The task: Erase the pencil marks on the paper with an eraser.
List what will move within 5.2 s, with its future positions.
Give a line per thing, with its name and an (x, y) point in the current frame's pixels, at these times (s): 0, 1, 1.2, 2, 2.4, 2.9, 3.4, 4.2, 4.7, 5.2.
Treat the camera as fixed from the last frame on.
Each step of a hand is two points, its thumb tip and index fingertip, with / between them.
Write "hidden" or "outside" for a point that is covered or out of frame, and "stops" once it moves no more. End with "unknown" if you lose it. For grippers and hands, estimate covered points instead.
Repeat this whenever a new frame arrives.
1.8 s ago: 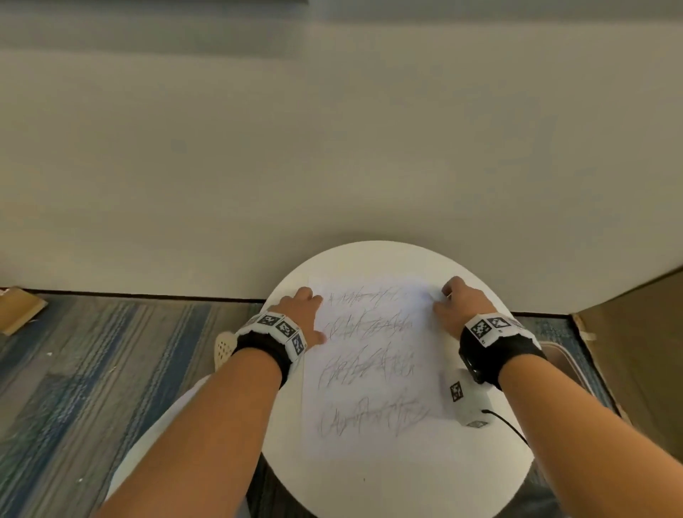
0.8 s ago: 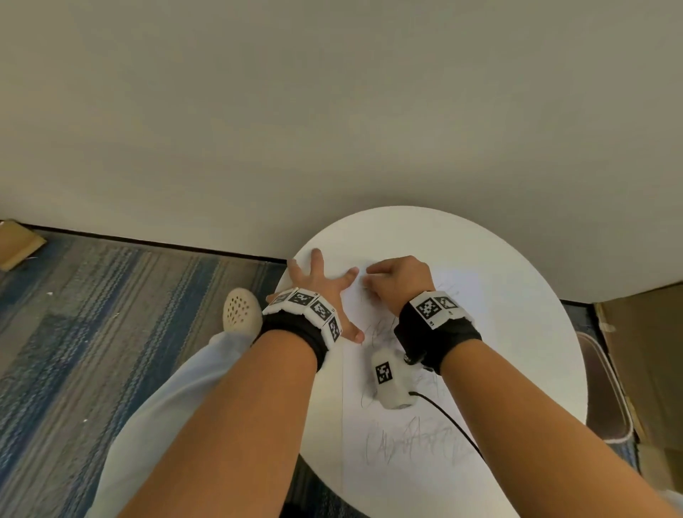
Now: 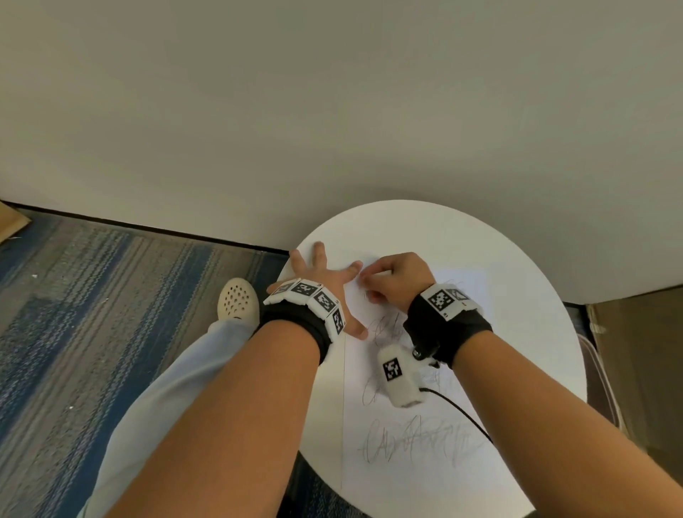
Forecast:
left hand: (369, 336)/(358, 260) (368, 335)/(357, 259) (367, 334)/(357, 259) (368, 335)/(357, 259) (368, 334)/(358, 260) (368, 335)/(358, 259) (368, 334)/(358, 259) (368, 335)/(356, 260) (368, 334)/(356, 258) (383, 330)/(377, 260)
right hand: (368, 275)/(363, 277) (370, 289)/(364, 292) (373, 291)/(365, 293) (375, 274)/(371, 275) (373, 273)/(367, 274) (374, 283)/(371, 284) (378, 284)/(373, 286) (387, 283)/(382, 284) (387, 269)/(381, 268) (395, 265)/(391, 264)

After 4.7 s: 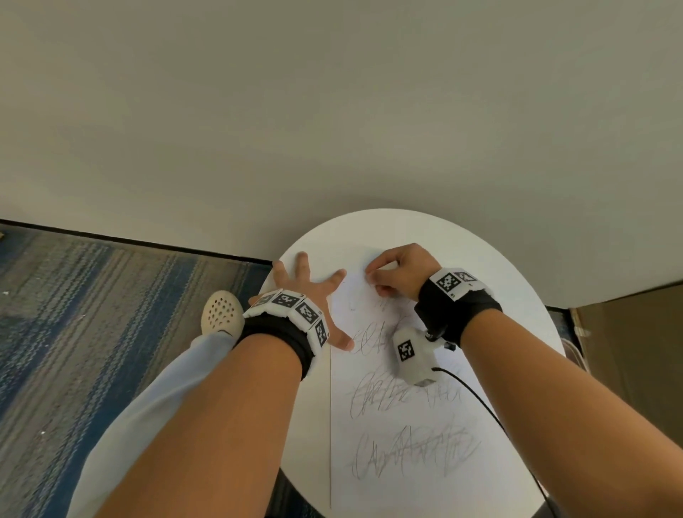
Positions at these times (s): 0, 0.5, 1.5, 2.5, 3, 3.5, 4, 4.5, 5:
left hand: (354, 344)/(340, 267) (369, 341)/(362, 269) (372, 341)/(361, 267) (372, 340)/(362, 266) (371, 340)/(360, 267) (384, 341)/(377, 271) stops
right hand: (371, 278)/(365, 278) (380, 274)/(376, 273) (373, 287)/(368, 286) (383, 297)/(378, 297) (379, 286)/(376, 286) (391, 280)/(389, 283) (388, 282)/(388, 282) (393, 294)/(391, 294) (392, 292)/(390, 292)

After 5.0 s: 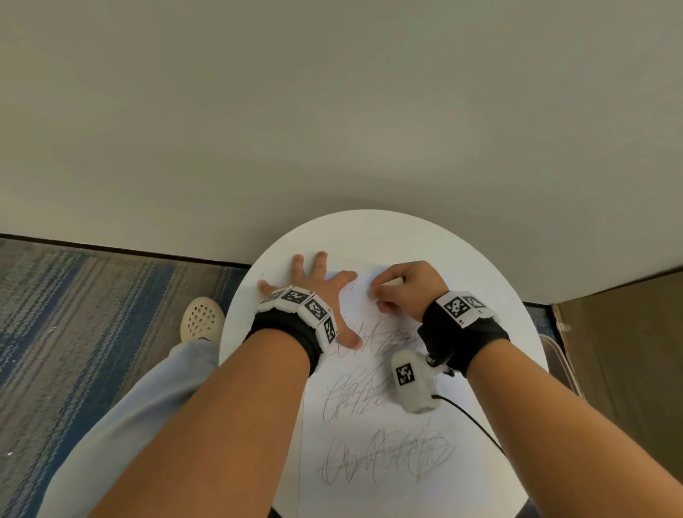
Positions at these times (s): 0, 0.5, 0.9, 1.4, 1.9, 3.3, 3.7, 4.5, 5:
left hand: (362, 346)/(355, 274) (363, 346)/(354, 274) (365, 342)/(360, 269) (382, 342)/(367, 271) (382, 343)/(367, 271) (382, 342)/(367, 270) (383, 342)/(368, 270) (384, 342)/(366, 270) (399, 347)/(389, 272)
right hand: (369, 295)/(367, 295) (377, 284)/(375, 282) (384, 279)/(381, 278) (383, 282)/(380, 281) (387, 284)/(384, 282) (393, 285)/(390, 283) (383, 299)/(380, 300) (400, 291)/(397, 290) (399, 292)/(388, 291)

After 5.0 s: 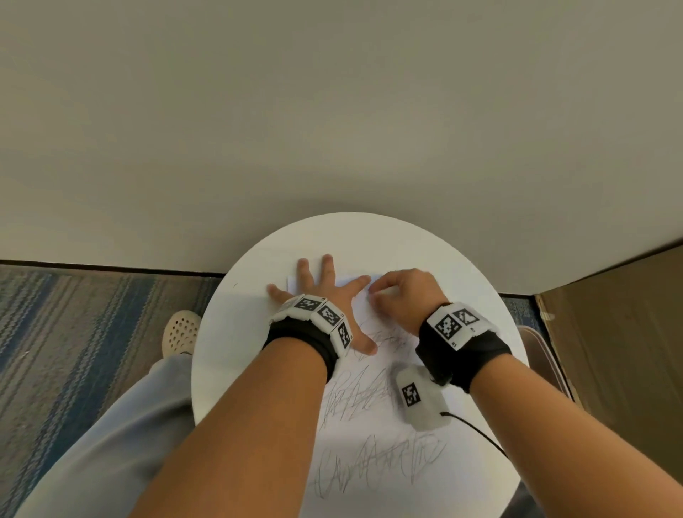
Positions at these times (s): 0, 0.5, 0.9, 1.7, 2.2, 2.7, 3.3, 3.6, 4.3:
left hand: (379, 350)/(367, 274) (380, 350)/(367, 274) (378, 350)/(366, 274) (376, 352)/(372, 274) (378, 351)/(374, 276) (379, 351)/(371, 274) (374, 351)/(372, 274) (395, 351)/(389, 278) (389, 356)/(386, 274)
right hand: (377, 294)/(366, 294) (378, 300)/(368, 301) (385, 283)/(379, 283) (382, 287)/(380, 288) (381, 287)/(377, 287) (380, 280)/(381, 279) (406, 276)/(405, 272) (406, 275)/(405, 270) (387, 299)/(384, 304)

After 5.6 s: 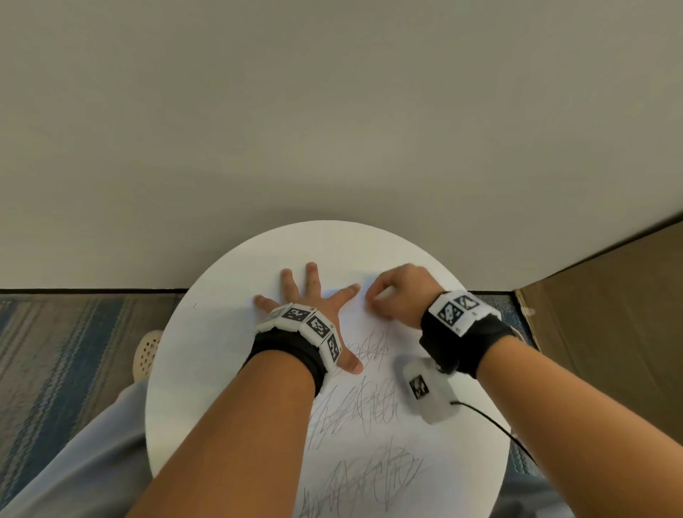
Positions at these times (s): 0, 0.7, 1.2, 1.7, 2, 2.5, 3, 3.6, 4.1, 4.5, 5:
small white eraser: hidden hidden hidden hidden hidden hidden (316, 304) (329, 293) (370, 297) (344, 323) (307, 361)
left hand: (362, 369)/(354, 283) (363, 368)/(355, 283) (364, 370)/(355, 283) (362, 369)/(356, 282) (351, 353)/(322, 255) (282, 414)/(272, 345) (277, 414)/(265, 347) (276, 415)/(265, 349) (282, 400)/(259, 331) (294, 413)/(279, 331) (289, 432)/(277, 332)
right hand: (371, 302)/(368, 302) (385, 292)/(380, 289) (364, 291)/(362, 292) (374, 304)/(366, 305) (379, 296)/(366, 295) (334, 296)/(340, 319) (319, 287)/(296, 297) (331, 281)/(309, 294) (372, 285)/(355, 292) (298, 338)/(310, 355) (291, 354)/(303, 364)

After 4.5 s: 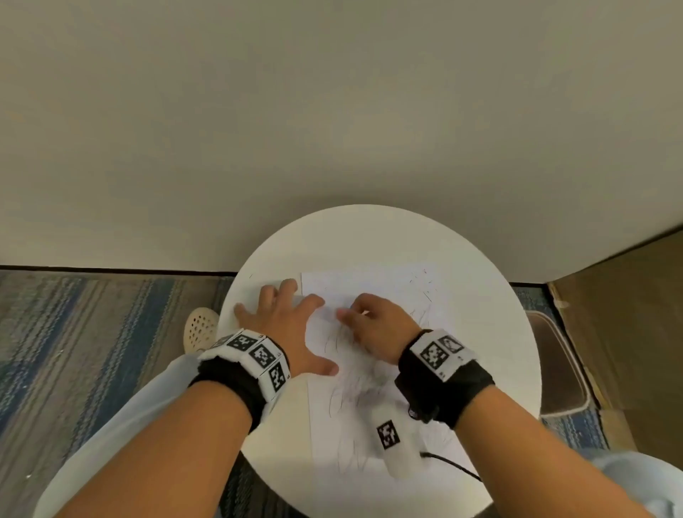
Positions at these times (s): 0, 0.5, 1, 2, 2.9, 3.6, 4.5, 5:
small white eraser: (382, 295) (349, 326) (350, 322) hidden hidden hidden hidden hidden
left hand: (338, 369)/(323, 300) (334, 386)/(321, 302) (336, 387)/(324, 302) stops
right hand: (342, 305)/(353, 320) (336, 319)/(345, 329) (332, 320)/(341, 331) (324, 339)/(327, 335) (325, 328)/(333, 333) (328, 344)/(340, 343) (343, 315)/(349, 320) (337, 326)/(347, 327)

